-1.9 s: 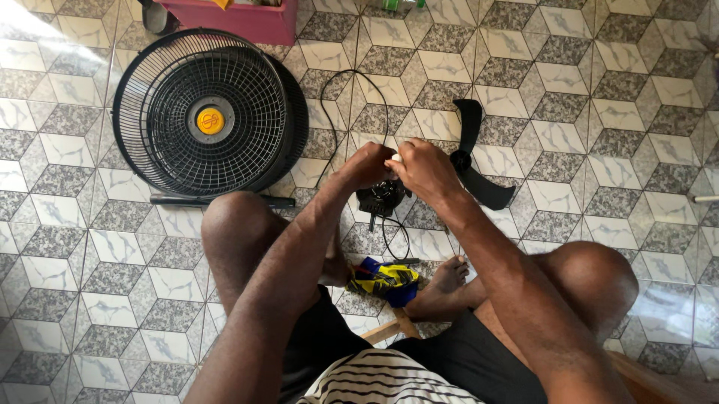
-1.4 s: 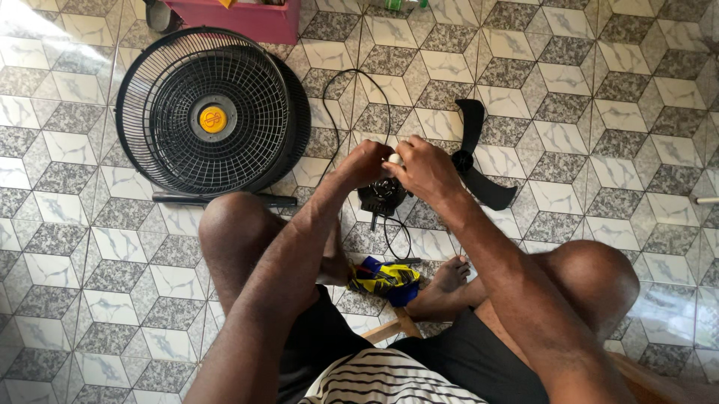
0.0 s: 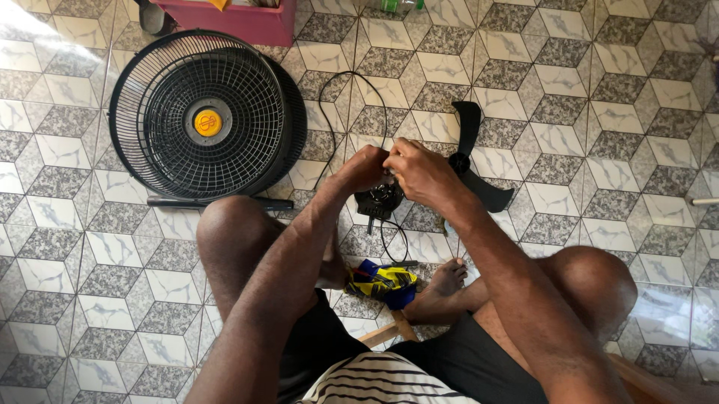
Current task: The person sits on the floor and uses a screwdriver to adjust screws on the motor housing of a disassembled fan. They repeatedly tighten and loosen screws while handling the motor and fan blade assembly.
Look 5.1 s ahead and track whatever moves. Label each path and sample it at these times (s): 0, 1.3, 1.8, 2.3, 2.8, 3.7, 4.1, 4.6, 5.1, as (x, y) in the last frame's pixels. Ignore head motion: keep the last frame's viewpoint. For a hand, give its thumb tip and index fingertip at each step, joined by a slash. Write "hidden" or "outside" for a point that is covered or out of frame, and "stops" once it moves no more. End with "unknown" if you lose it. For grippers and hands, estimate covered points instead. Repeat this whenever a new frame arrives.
red and white flag-patterned screwdriver: hidden (389, 154) (384, 115) (392, 85) (390, 80) (394, 87) stops
left hand: (391, 179)/(391, 169) (386, 168)/(386, 158) (392, 125)/(378, 125) (405, 89)/(394, 102) (403, 83)/(391, 94) (407, 89)/(391, 101) stops
right hand: (392, 176)/(387, 166) (395, 151)/(408, 140) (399, 184)/(399, 184) (382, 188)/(389, 187) stops

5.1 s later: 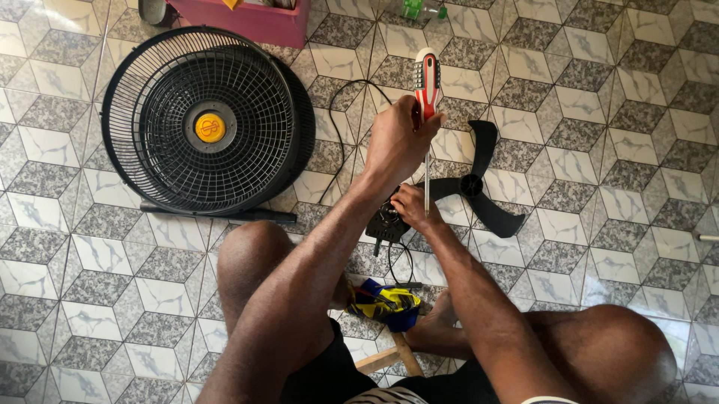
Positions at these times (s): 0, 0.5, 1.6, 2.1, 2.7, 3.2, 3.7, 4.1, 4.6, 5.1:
red and white flag-patterned screwdriver: (427, 110) (428, 111) (429, 112) (427, 111) (427, 112) (429, 112) (429, 113) (427, 113) (425, 122) (452, 134)
small metal screw: hidden hidden hidden hidden hidden hidden hidden hidden (453, 145) (471, 152)
left hand: (442, 117)/(423, 123) (441, 119)/(425, 125) (443, 120)/(424, 125) (442, 120)/(423, 124) (440, 121)/(423, 127) (442, 121)/(425, 126) (445, 120)/(425, 125) (443, 120)/(424, 123) (438, 123)/(429, 141) (473, 145)/(470, 141)
right hand: (393, 204)/(394, 200) (393, 201)/(397, 196) (392, 201)/(395, 196) (394, 203)/(396, 199) (395, 204)/(396, 200) (394, 201)/(394, 196) (394, 203)/(395, 191) (406, 195)/(410, 190) (463, 146)/(476, 137) (482, 158)/(500, 145)

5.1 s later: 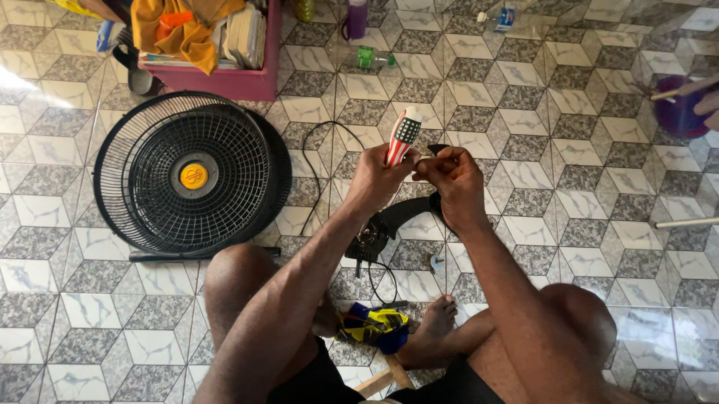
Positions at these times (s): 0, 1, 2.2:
small metal screw: (417, 164) (422, 167) (441, 221)
left hand: (416, 157)/(415, 156) (420, 164)/(421, 169) (409, 170)/(403, 176)
right hand: (426, 167)/(440, 155) (428, 169)/(427, 159) (441, 220)/(441, 222)

